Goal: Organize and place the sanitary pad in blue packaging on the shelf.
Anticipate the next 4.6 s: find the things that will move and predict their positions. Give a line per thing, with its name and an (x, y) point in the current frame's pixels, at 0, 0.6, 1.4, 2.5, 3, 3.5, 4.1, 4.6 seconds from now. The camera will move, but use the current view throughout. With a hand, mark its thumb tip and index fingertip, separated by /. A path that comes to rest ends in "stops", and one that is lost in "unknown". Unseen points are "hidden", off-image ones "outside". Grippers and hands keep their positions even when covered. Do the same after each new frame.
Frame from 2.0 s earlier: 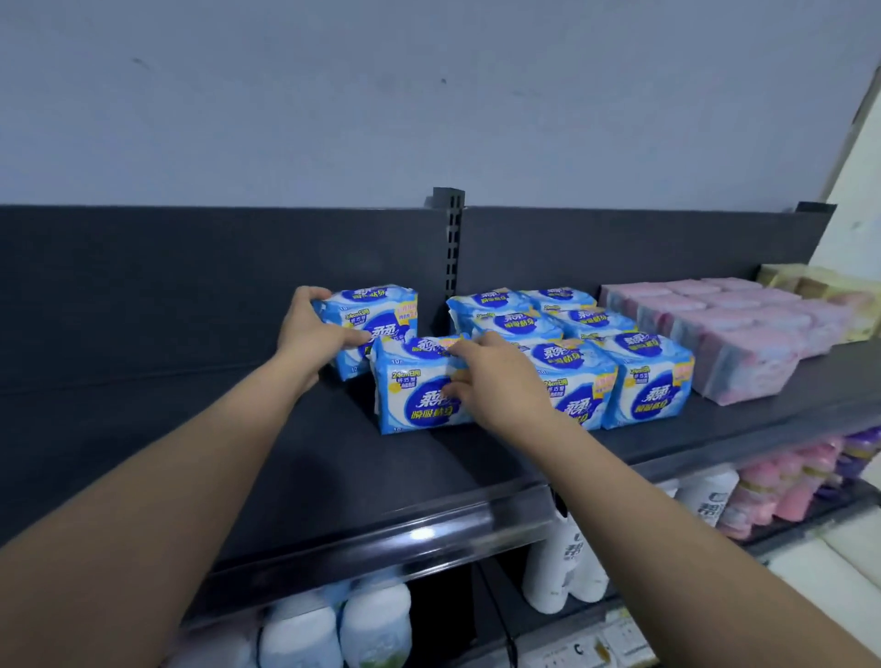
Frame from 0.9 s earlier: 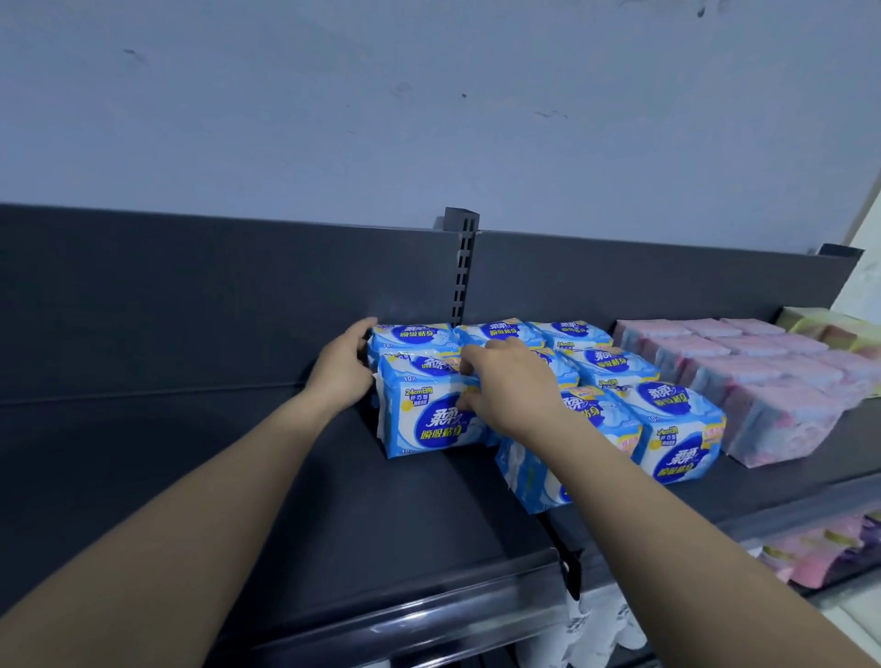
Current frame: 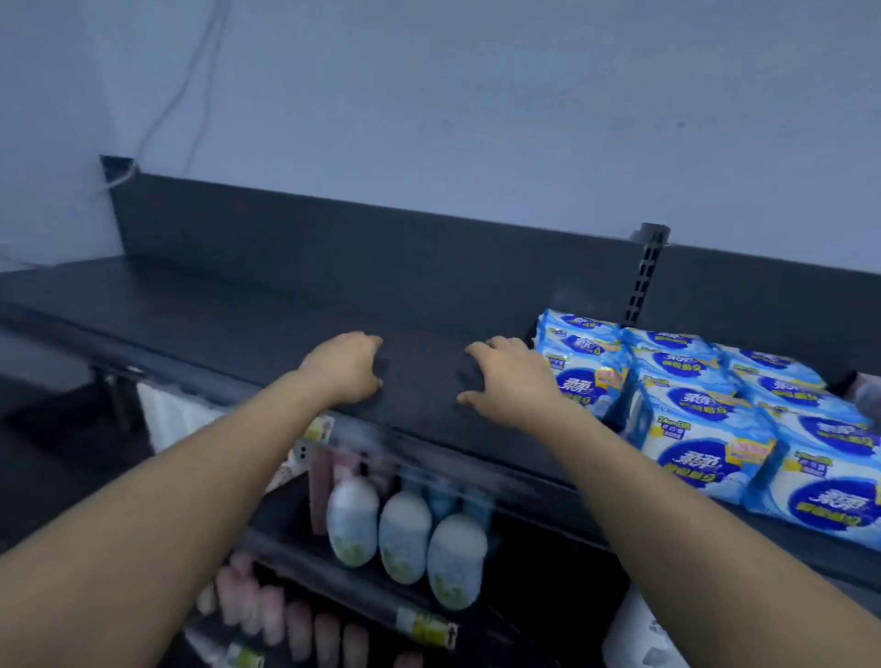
left hand: (381, 378)/(378, 348) outside unknown
right hand: (455, 393)/(468, 349) (26, 532)/(58, 451) unknown

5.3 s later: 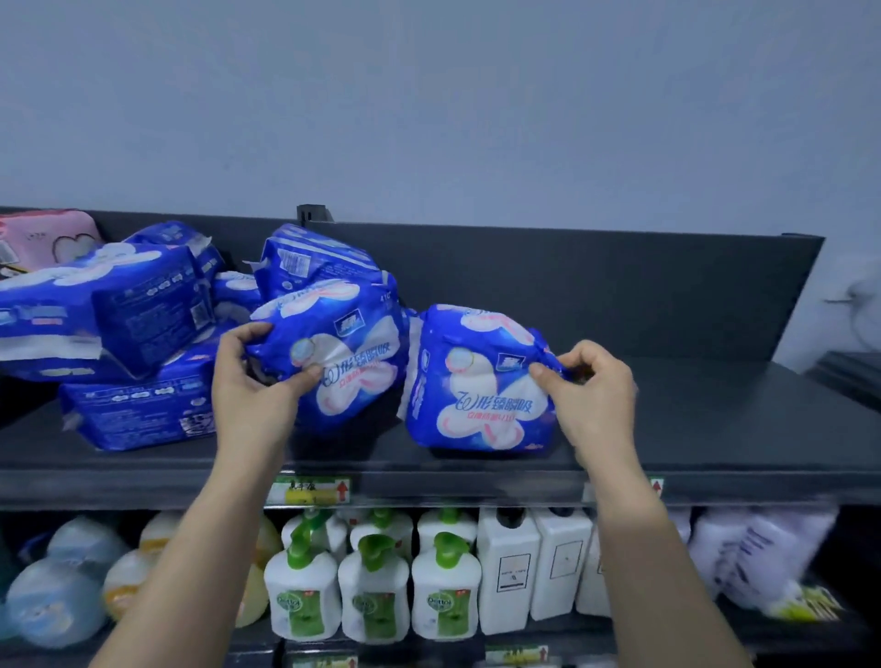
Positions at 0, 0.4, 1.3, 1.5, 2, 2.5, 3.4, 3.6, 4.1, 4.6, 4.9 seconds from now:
dark blue sanitary pad pack: (330, 351) (489, 388) hidden hidden hidden hidden hidden hidden hidden hidden hidden
dark blue sanitary pad pack: (482, 379) (683, 405) hidden hidden hidden hidden hidden hidden hidden hidden hidden
left hand: (325, 365)/(275, 324) (454, 376)/(420, 336) outside outside outside unknown
right hand: (533, 367)/(560, 380) (717, 385)/(769, 413) unknown

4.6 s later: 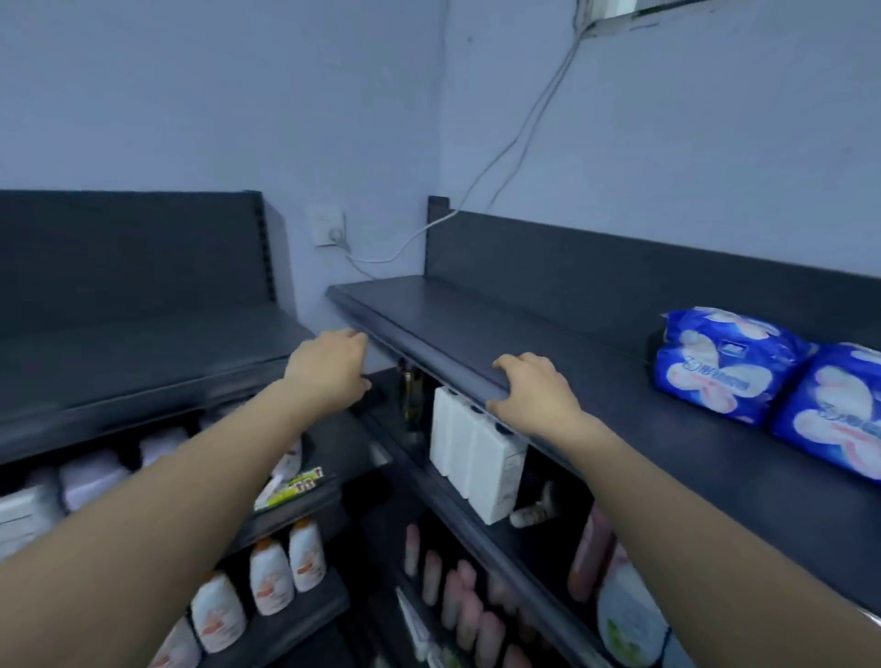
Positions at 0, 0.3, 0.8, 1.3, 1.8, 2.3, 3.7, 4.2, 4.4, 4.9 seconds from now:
left hand: (369, 378)/(358, 352) (172, 401)/(160, 362) outside outside outside outside outside outside outside outside
right hand: (487, 397)/(496, 364) (326, 415)/(337, 369) outside outside outside outside outside outside outside outside

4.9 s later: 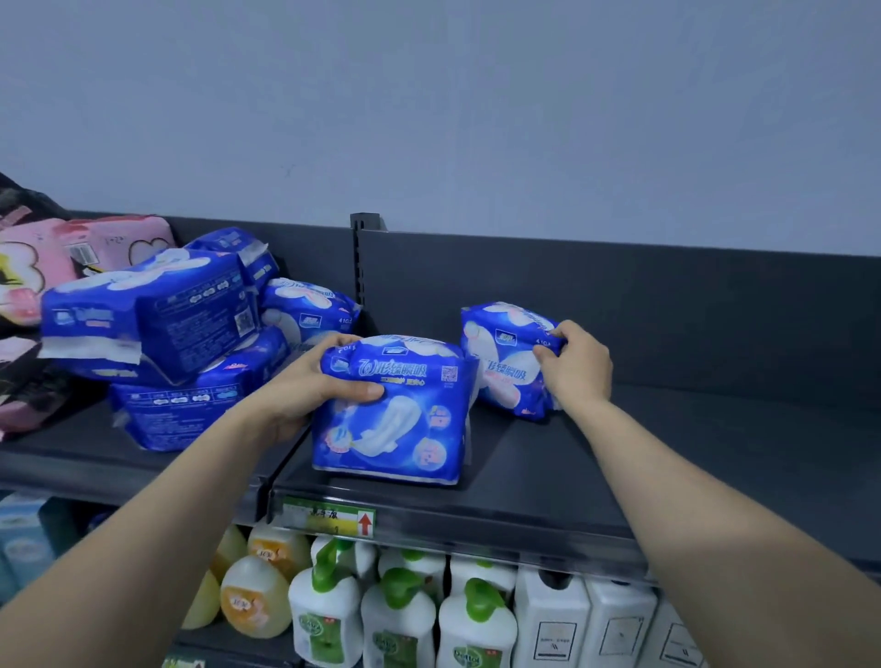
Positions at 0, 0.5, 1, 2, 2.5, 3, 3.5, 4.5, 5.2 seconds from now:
dark blue sanitary pad pack: (394, 409) (541, 441) outside hidden hidden hidden hidden hidden hidden
dark blue sanitary pad pack: (512, 358) (638, 355) outside hidden hidden hidden hidden hidden hidden
left hand: (381, 402)/(374, 354) (528, 425)/(510, 361) outside unknown
right hand: (542, 344)/(551, 344) (692, 342)/(709, 361) outside unknown

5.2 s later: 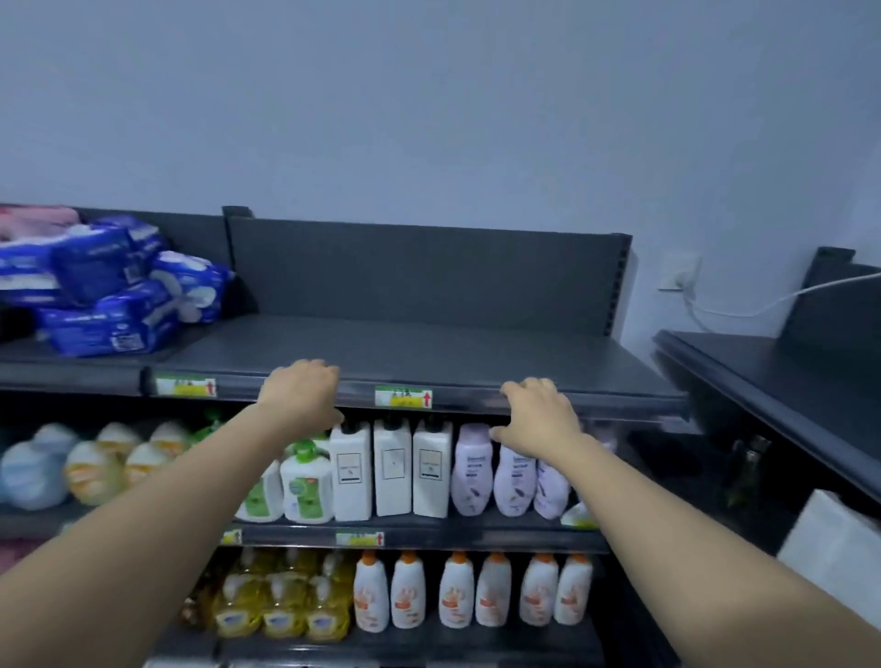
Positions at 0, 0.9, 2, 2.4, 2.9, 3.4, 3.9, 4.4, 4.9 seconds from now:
dark blue sanitary pad pack: (66, 266) (66, 266) (70, 263) (71, 277) (100, 310) (124, 307) (231, 299) (450, 370) (823, 484)
dark blue sanitary pad pack: (110, 324) (110, 324) (103, 314) (158, 286) (177, 299) (212, 300) (331, 299) (591, 387) outside
left hand: (343, 409)/(333, 380) (126, 311)/(91, 261) (28, 258)/(15, 256) (41, 280)/(33, 261) (84, 304)/(76, 271) (110, 311)/(92, 276) (208, 310)/(242, 274) (428, 377)/(466, 331) (787, 486)/(790, 413)
right hand: (487, 426)/(505, 394) (225, 349)/(243, 325) (134, 302)/(152, 290) (211, 300)/(226, 290) (210, 303)/(237, 281) (257, 307)/(267, 306) (383, 306)/(389, 302) (637, 392)/(653, 391) outside

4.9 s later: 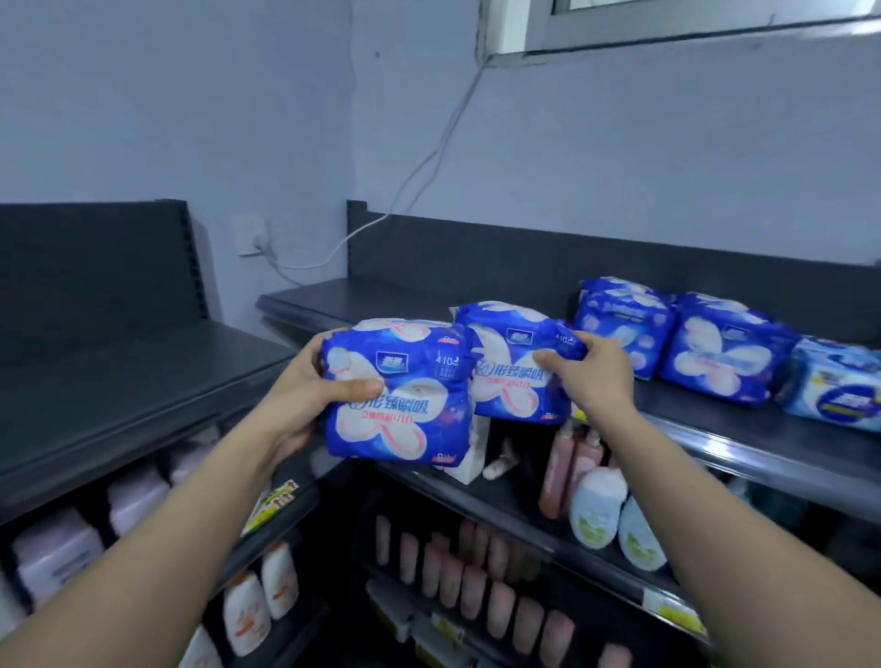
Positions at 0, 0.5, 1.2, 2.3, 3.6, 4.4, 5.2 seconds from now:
dark blue sanitary pad pack: (399, 391) (546, 320) (613, 340) (620, 346) hidden hidden hidden
dark blue sanitary pad pack: (518, 362) (662, 343) (727, 370) (752, 377) hidden hidden hidden
left hand: (382, 406)/(367, 343) (537, 324)/(521, 292) (604, 343)/(580, 306) (538, 359)/(515, 317) outside unknown
right hand: (535, 349)/(548, 344) (683, 337)/(703, 335) (751, 367)/(774, 363) (645, 382)/(651, 346) outside unknown

